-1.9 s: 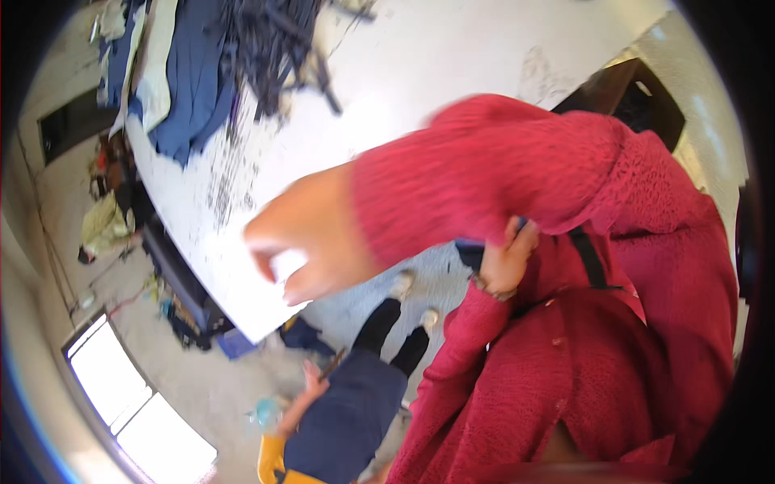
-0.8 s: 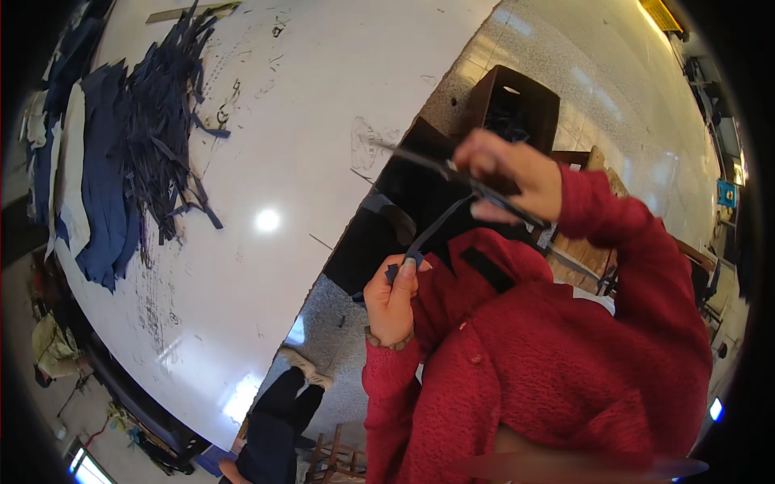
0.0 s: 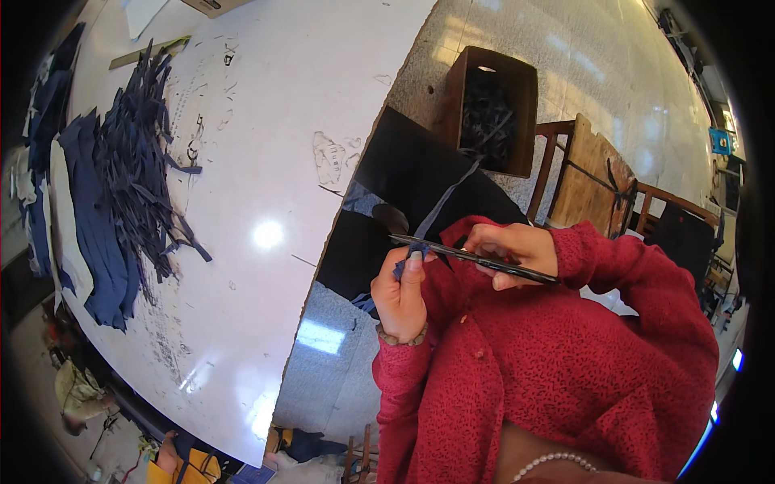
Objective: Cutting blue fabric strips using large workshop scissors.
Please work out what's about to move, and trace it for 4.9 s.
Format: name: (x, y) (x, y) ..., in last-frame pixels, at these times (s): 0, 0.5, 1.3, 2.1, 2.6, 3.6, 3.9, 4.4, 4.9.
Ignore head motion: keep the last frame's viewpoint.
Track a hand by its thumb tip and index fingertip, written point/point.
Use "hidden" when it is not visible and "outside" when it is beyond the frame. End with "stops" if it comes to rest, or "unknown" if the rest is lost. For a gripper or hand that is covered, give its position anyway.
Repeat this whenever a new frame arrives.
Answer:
large black-handled scissors: (472, 258) (472, 258) (403, 116) (300, 86) stops
bunch of long blue fabric strips: (414, 250) (417, 250) (375, 272) (397, 259) (348, 294) (362, 312) (347, 304) (348, 314) (339, 314)
left hand: (412, 255)/(423, 254) (419, 252)/(418, 242) (365, 275)/(377, 277) (387, 269)/(397, 271) (299, 331)/(311, 332) (291, 392)/(298, 388) (298, 369)/(308, 370) (303, 369)/(313, 369) (309, 359)/(317, 362)
right hand: (489, 288)/(470, 256) (498, 286)/(475, 266) (424, 140)/(398, 92) (430, 233)/(434, 224) (451, 191)/(459, 187) (474, 167)/(480, 163) (494, 96)/(500, 90) (520, 78)/(516, 77) (491, 89)/(494, 87)

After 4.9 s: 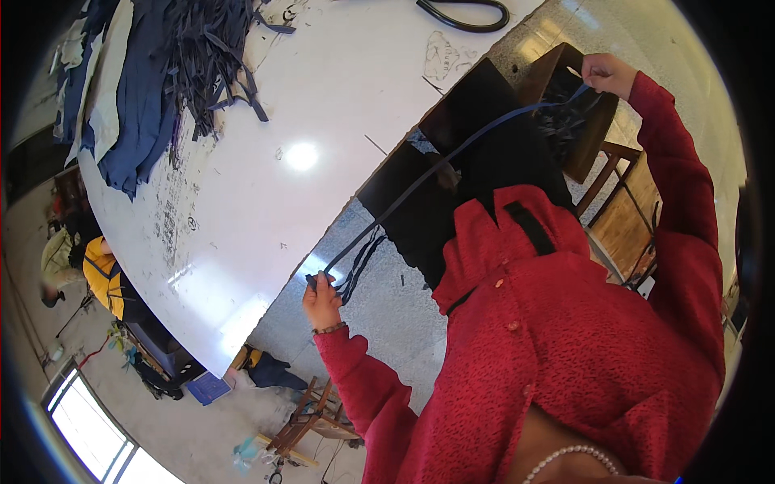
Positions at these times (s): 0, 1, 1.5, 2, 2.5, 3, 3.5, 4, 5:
large black-handled scissors: (460, 12) (460, 12) (460, 12) outside (562, 143) (559, 189) (554, 196) (563, 188) (565, 195)
bunch of long blue fabric strips: (373, 230) (479, 191) (468, 171) (456, 164) (444, 152) (444, 148) (451, 157) (473, 162) (480, 169)
left hand: (318, 273)/(325, 279) (475, 194)/(485, 193) (464, 178)/(479, 173) (459, 169)/(473, 165) (443, 159)/(458, 157) (444, 152)/(459, 151) (450, 162)/(458, 160) (474, 166)/(480, 163) (488, 171)/(492, 178)
right hand: (587, 81)/(590, 81) (492, 175)/(490, 174) (485, 54)/(480, 38) outside (590, 180)/(546, 132) (579, 222)/(545, 187) (563, 237)/(531, 208) (564, 229)/(539, 200) (592, 236)/(540, 209)

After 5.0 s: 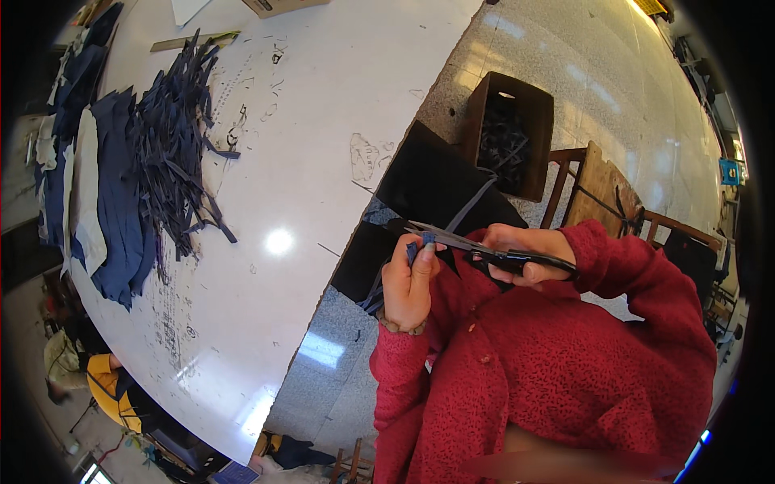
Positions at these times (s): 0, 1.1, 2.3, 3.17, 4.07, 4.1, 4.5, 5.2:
large black-handled scissors: (489, 253) (319, 40) stops
bunch of long blue fabric strips: (420, 244) (386, 249) (404, 236) (384, 259) (383, 252) (383, 252) (384, 246) (384, 246)
left hand: (426, 246)/(433, 248) (391, 251)/(404, 250) (394, 251)/(395, 231) (352, 261)/(394, 234) (381, 248)/(397, 231) (382, 247)/(397, 230) (381, 253)/(396, 227) (389, 252)/(402, 228)
right hand: (527, 275)/(483, 261) (414, 215)/(404, 195) (432, 232)/(437, 233) (413, 258)/(416, 264) (407, 257)/(410, 258) (407, 256)/(410, 257) (403, 251)/(410, 255) (403, 257)/(403, 260)

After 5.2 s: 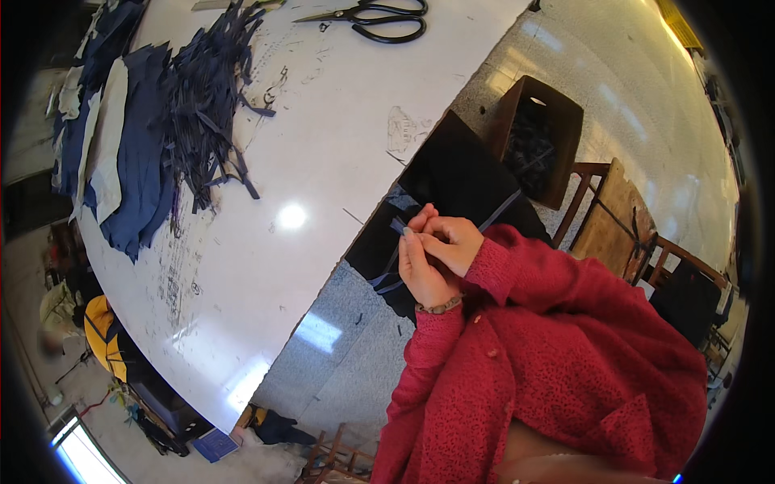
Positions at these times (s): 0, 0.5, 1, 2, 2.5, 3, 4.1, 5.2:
bunch of long blue fabric strips: (401, 227) (336, 343) (383, 314) (379, 346) (413, 323) (425, 327) (404, 236) (398, 221)
left hand: (405, 234)/(420, 212) (206, 408)/(222, 409) (353, 316)/(368, 307) unknown
right hand: (418, 241)/(417, 244) (482, 278)/(483, 273) (427, 325)/(424, 311) (480, 266)/(489, 257) (506, 223)/(511, 215) (502, 211)/(505, 207) (432, 209)/(434, 203) (407, 19)/outside

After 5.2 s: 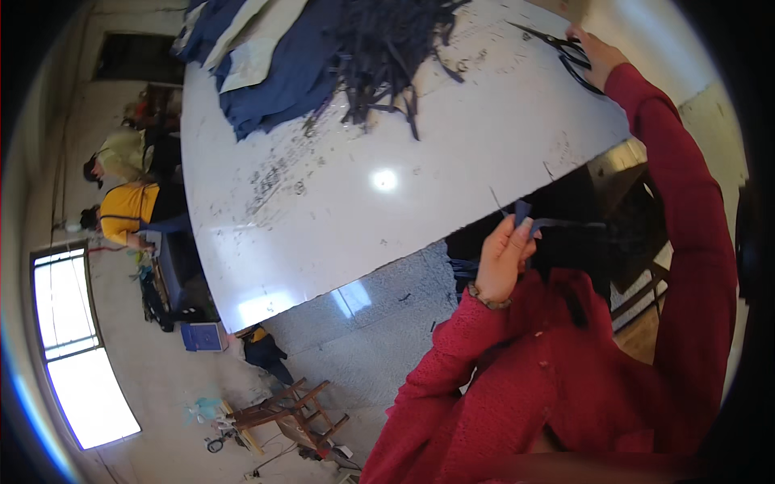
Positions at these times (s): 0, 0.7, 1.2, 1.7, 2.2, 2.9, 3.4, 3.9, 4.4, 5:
large black-handled scissors: (567, 51) (586, 279) (594, 272) (598, 275) (596, 271) (588, 276) (582, 277) (586, 275) (585, 277) (604, 208)
bunch of long blue fabric strips: (526, 219) (530, 219) (538, 222) (544, 226) (547, 224) (545, 220) (538, 220) (542, 223) (535, 229) (522, 235)
left hand: (521, 222)/(530, 231) (527, 220)/(532, 224) (535, 224)/(545, 226) (541, 227)/(556, 224) (542, 220)/(557, 229) (541, 218)/(554, 225) (533, 219)/(545, 226) (539, 222)/(549, 232) (534, 227)/(533, 228) (520, 230)/(526, 239)
right hand: (585, 64)/(565, 32) (588, 305)/(574, 281) (593, 291)/(579, 273) (603, 293)/(583, 284) (608, 299)/(581, 277) (593, 308)/(571, 275) (586, 306)/(567, 276) (596, 304)/(567, 274) (593, 306)/(566, 276) (595, 243)/(604, 209)

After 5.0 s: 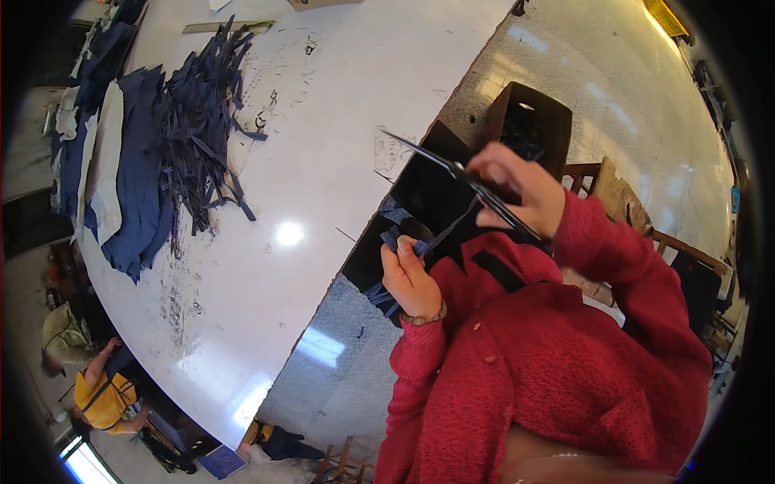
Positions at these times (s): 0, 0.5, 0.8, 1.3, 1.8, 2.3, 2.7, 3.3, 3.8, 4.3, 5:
large black-handled scissors: (467, 179) (366, 57) stops
bunch of long blue fabric strips: (403, 244) (394, 249) (397, 244) (408, 233) (401, 239) (399, 234) (402, 234) (391, 241) (283, 384) (375, 330) (391, 326)
left hand: (398, 242)/(412, 245) (390, 243)/(409, 247) (390, 240)/(410, 243) (404, 241)/(416, 226) (402, 241)/(410, 220) (397, 247)/(411, 217) (402, 247)/(422, 217) (392, 256)/(411, 241) (201, 432)/(207, 426) (193, 466)/(197, 453) (338, 324)/(353, 330)
right hand: (479, 217)/(475, 175) (399, 93)/(399, 79) (437, 257)/(437, 250) (437, 237)/(441, 239) (423, 241)/(431, 248) (417, 246)/(424, 262) (418, 244)/(419, 257) (421, 256)/(411, 251) (490, 241)/(497, 238) (498, 199)/(507, 192) (446, 319)/(450, 308)

